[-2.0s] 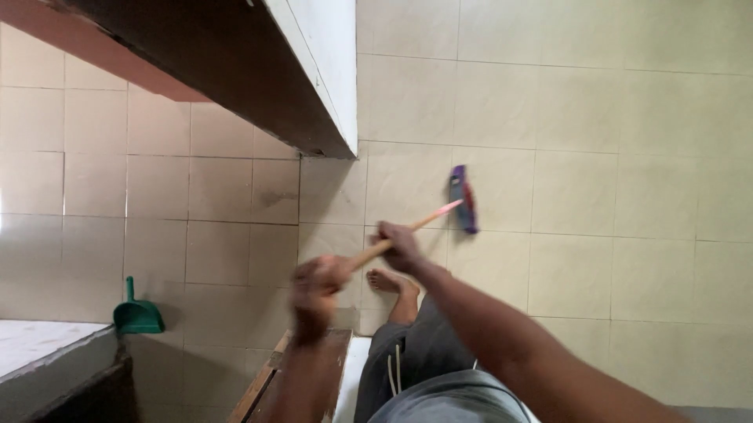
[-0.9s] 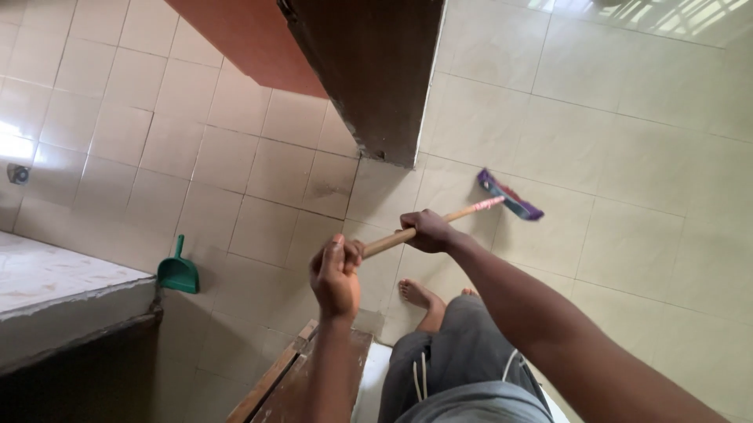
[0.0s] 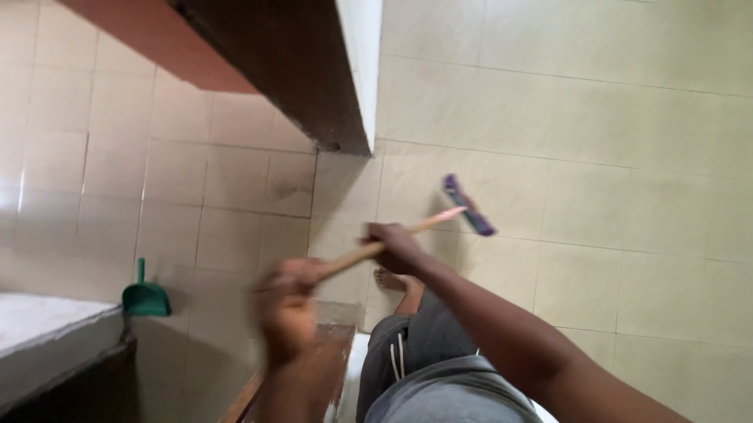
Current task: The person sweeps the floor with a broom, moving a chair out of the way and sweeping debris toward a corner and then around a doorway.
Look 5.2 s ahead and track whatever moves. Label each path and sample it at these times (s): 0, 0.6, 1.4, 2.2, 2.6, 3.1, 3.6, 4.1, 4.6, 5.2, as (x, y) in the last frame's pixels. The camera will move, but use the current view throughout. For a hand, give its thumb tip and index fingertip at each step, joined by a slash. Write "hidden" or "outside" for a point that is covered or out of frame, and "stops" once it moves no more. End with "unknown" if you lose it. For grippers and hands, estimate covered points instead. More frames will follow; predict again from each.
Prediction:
purple broom with wooden handle: (416, 228) (303, 231) (256, 180) (137, 192) (145, 210) outside (151, 277) (188, 287) (243, 313) (340, 352)
left hand: (292, 272)/(305, 279) (229, 255)/(240, 270) (106, 196)/(131, 224) outside (53, 266)/(69, 294) outside (84, 321)/(126, 335) (151, 360)/(193, 338) (288, 350)/(299, 345) outside
right hand: (359, 244)/(373, 244) (259, 241)/(271, 239) (241, 197)/(252, 201) (166, 232)/(186, 228) (177, 221)/(179, 227) (62, 296)/(70, 288) (229, 316)/(218, 313) (255, 311)/(255, 302) (296, 329)/(293, 314) (389, 368)/(390, 349)

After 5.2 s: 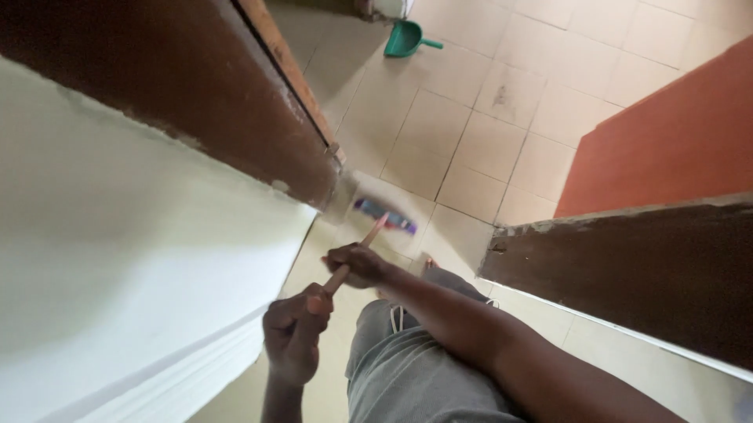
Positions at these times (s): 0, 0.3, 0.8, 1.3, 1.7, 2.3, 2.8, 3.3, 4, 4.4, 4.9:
purple broom with wooden handle: (369, 237) (420, 202) (356, 220) (313, 216) (315, 194) (359, 113) (470, 31) (492, 56) (439, 70) (398, 147) (439, 133)
left hand: (318, 297)/(319, 323) (404, 280)/(404, 290) (260, 268)/(283, 291) (242, 274)/(254, 292) (260, 236)/(273, 262) (317, 123)/(325, 143) (464, 47)/(453, 67) (496, 69)/(475, 88) (439, 19)/(425, 52) (379, 159)/(373, 172) (412, 167)/(393, 182)
right hand: (325, 264)/(339, 269) (394, 241)/(396, 235) (314, 247)/(323, 252) (280, 248)/(291, 251) (292, 227)/(307, 227) (330, 155)/(336, 154) (432, 81)/(445, 86) (449, 103)/(459, 113) (380, 119)/(393, 128) (359, 179)/(370, 189) (403, 162)/(415, 170)

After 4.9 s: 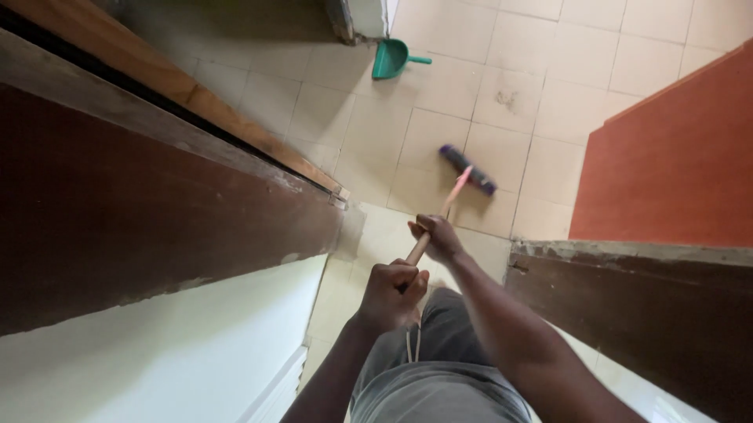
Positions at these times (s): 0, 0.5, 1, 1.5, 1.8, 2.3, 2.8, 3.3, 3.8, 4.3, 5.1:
purple broom with wooden handle: (446, 207) (389, 111) (411, 68) outside outside outside outside outside outside outside outside
green plastic dustpan: (392, 59) (392, 59) (392, 59) (392, 59) (392, 59) (392, 59) (392, 59) (392, 59) (392, 59) outside outside
left hand: (426, 274)/(407, 292) (363, 118)/(350, 158) (378, 95)/(378, 114) outside outside outside outside outside outside outside outside
right hand: (410, 225)/(424, 232) (347, 155)/(354, 161) (379, 111)/(370, 112) (354, 55)/(362, 65) (306, 8)/(307, 21) outside outside outside outside outside (324, 18)/(330, 23)

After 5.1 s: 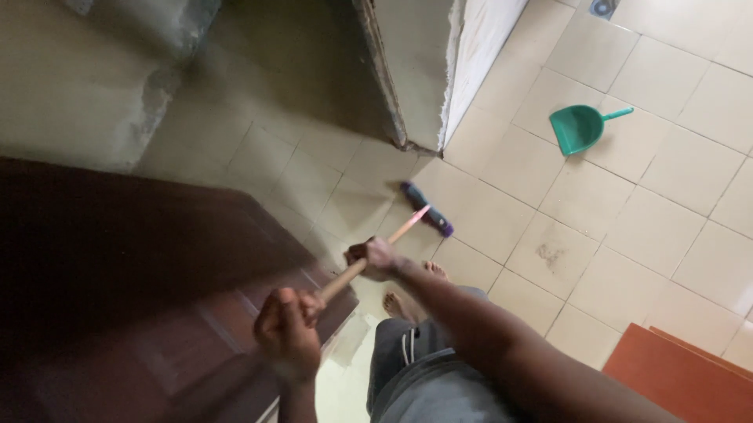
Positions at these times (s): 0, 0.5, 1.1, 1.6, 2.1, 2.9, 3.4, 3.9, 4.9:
purple broom with wooden handle: (393, 239) (436, 212) (294, 314) (350, 298) (458, 187) (473, 133) (480, 95) (543, 25) (614, 40)
left hand: (282, 289)/(305, 309) (363, 256)/(377, 272) (260, 379)/(282, 381) (256, 367)/(278, 382) (373, 234)/(384, 247) (444, 175)/(433, 194) (440, 144)/(429, 154) (498, 76)/(479, 93) (620, 21)/(595, 50)
right hand: (349, 262)/(354, 263) (404, 224)/(415, 231) (286, 330)/(295, 327) (322, 303)/(324, 301) (409, 207)/(420, 212) (424, 160)/(432, 173) (436, 122)/(440, 135) (479, 64)/(483, 80) (525, 64)/(532, 82)

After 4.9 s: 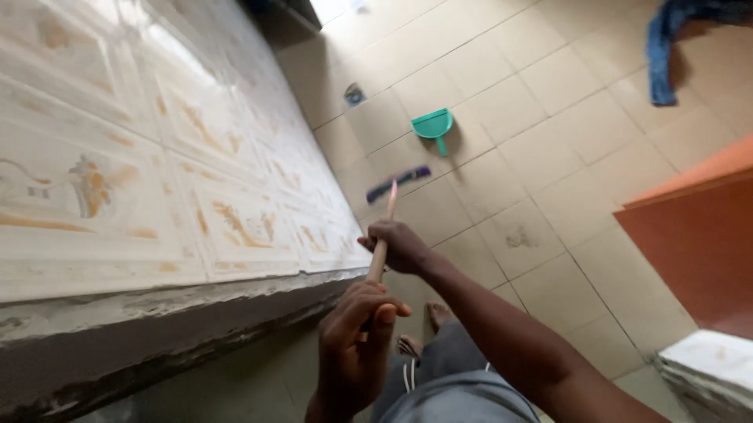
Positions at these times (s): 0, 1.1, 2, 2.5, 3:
purple broom with wooden handle: (388, 217) (391, 288) (553, 322) (486, 188) (463, 200)
left hand: (385, 299)/(392, 307) (336, 340)/(337, 354) (544, 293)/(517, 315) (489, 168)/(472, 189) (530, 320)/(497, 324)
right hand: (360, 242)/(376, 243) (360, 290)/(365, 288) (500, 284)/(502, 288) (437, 173)/(439, 180) (448, 216)/(447, 229)

